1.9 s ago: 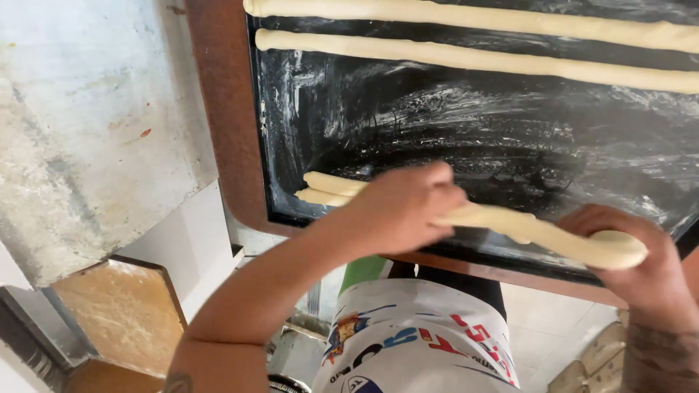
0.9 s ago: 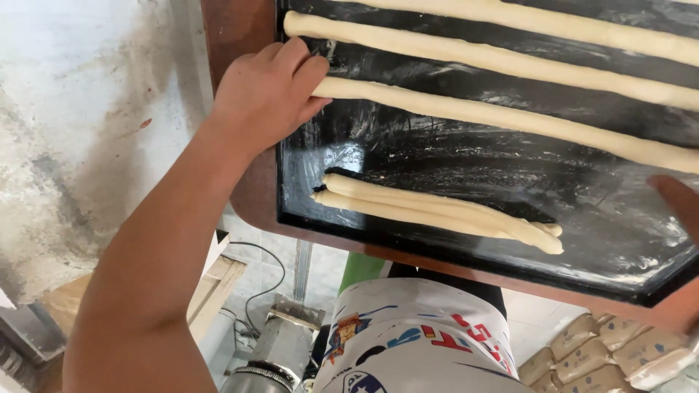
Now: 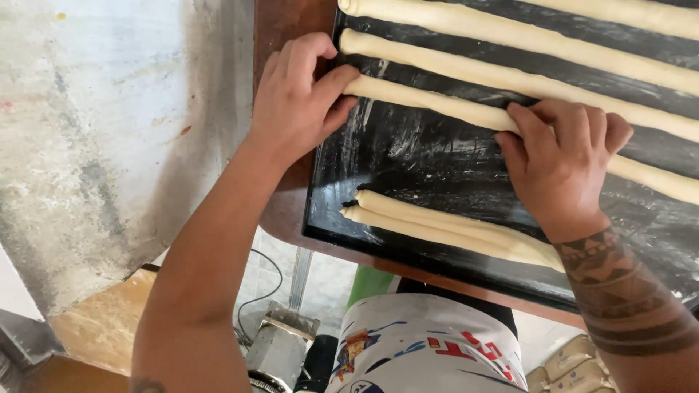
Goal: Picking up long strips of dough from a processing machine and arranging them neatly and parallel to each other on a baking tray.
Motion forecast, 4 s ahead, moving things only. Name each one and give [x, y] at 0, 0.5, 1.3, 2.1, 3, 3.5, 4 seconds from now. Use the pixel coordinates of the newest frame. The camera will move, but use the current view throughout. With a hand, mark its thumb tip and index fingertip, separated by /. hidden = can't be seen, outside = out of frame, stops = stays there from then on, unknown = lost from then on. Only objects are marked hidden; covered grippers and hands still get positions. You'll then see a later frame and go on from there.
long dough strip: [519, 123] [536, 131] [492, 139] [495, 126] [508, 125] [522, 111] [522, 111]
left hand: [346, 92]/[347, 75] [342, 81]/[347, 63] [604, 143]/[618, 146] outside [667, 221]/outside [371, 119]/[350, 62] [385, 221]/[382, 204]
right hand: [502, 121]/[514, 109] [541, 133]/[560, 121] outside outside outside [675, 224]/outside [518, 260]/[531, 249]

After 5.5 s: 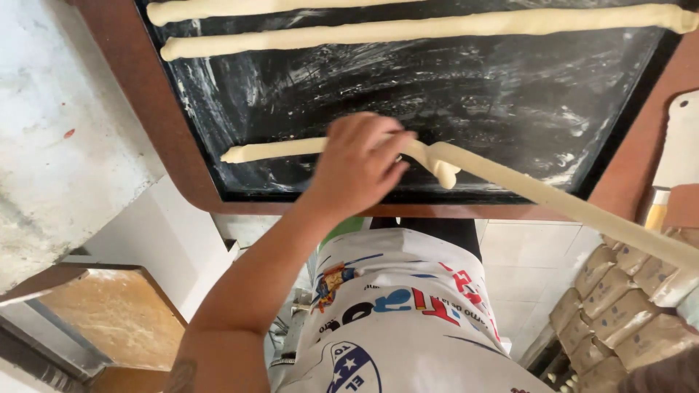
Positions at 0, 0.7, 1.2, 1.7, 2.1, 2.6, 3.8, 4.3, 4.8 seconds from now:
long dough strip: hidden outside [511, 163] [389, 68] [354, 85] [352, 68] [396, 73] [399, 71] [393, 71]
left hand: [397, 158]/[407, 135] outside [406, 117]/[423, 118] [252, 112]/[240, 78] [212, 98]/[203, 86] [182, 72]/[176, 64] [402, 64]/[403, 57] [447, 71]/[445, 42] [574, 29]/[582, 39]

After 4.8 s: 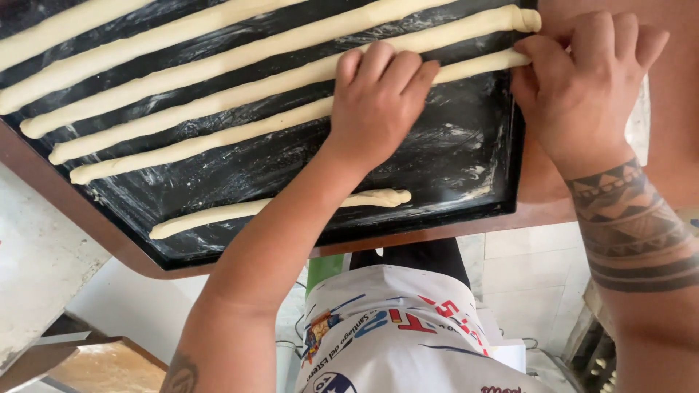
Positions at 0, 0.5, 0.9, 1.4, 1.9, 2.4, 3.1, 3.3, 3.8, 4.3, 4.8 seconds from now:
long dough strip: [311, 111] [314, 111] [320, 111] [296, 116] stops
long dough strip: [268, 205] [268, 205] [268, 205] [268, 205] [268, 205] [260, 207] [275, 164] [253, 176] [230, 166] [259, 158] [280, 155]
left hand: [426, 59]/[435, 68] [440, 137]/[440, 86] [358, 151]/[345, 106] [228, 174]/[201, 133] [138, 219]/[100, 195] [177, 257]/[177, 246] [123, 203]/[109, 213] [121, 212]/[111, 204] [102, 192]/[100, 194] [120, 190]/[100, 186] [321, 145]/[313, 137]
right hand: [533, 55]/[529, 51] [470, 96]/[512, 48] [347, 172]/[358, 86] [277, 197]/[276, 123] [353, 204]/[376, 173] [375, 233]/[374, 219] [421, 155]/[435, 129] [350, 162]/[357, 141] [291, 151]/[291, 142] [354, 148]/[361, 130] [441, 142]/[463, 111]

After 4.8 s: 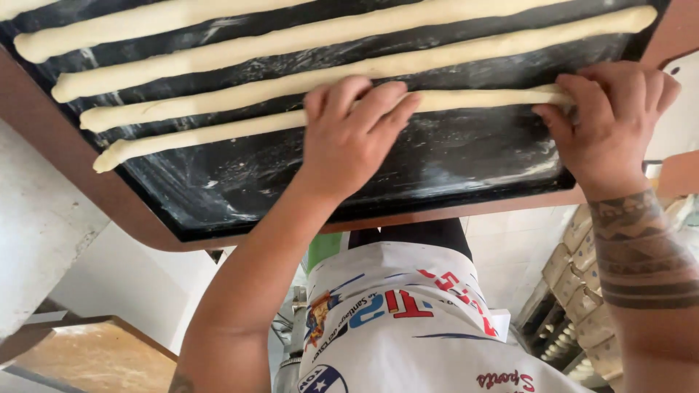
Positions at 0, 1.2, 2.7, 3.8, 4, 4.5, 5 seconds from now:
long dough strip: [344, 112] [401, 99] [370, 100] [384, 79] stops
long dough strip: hidden hidden hidden [452, 314] [452, 314] [453, 313] [478, 347]
left hand: [405, 103]/[411, 90] [574, 49]/[584, 56] [299, 157]/[270, 112] [350, 226]/[348, 187] [371, 270]/[374, 236] [371, 302]/[370, 271] [349, 301]/[351, 272]
right hand: [538, 108]/[564, 76] [630, 46]/[620, 32] [383, 162]/[396, 90] [414, 306]/[407, 298] [428, 319]/[421, 312] [439, 310]/[432, 306] [477, 334]/[470, 338]

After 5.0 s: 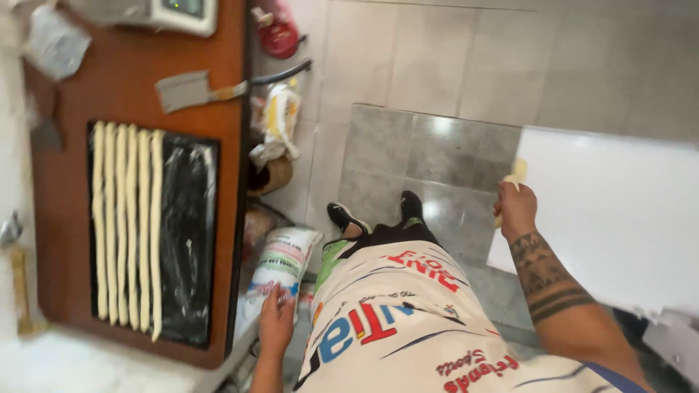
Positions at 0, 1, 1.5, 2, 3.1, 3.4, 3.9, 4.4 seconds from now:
long dough strip: [510, 191] [200, 268] [185, 226] [183, 234] [182, 282] [171, 275] [191, 247] [220, 221]
left hand: [290, 300]/[278, 284] [197, 297]/[190, 288] [188, 300]/[176, 315] [198, 344]/[189, 352] [164, 366]/[160, 365] [180, 361]/[174, 368] [200, 329]/[198, 341] [213, 325]/[210, 331]
right hand: [504, 184]/[505, 196] [234, 247]/[224, 234] [213, 144]/[211, 138] [204, 127]/[206, 116] [215, 196]/[212, 187] [186, 180]/[186, 167] [197, 165]/[204, 146] [234, 122]/[228, 137]

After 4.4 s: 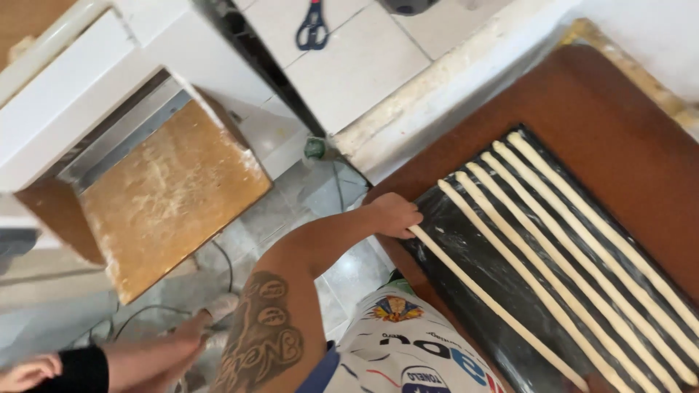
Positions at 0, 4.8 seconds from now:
long dough strip: [497, 308] outside

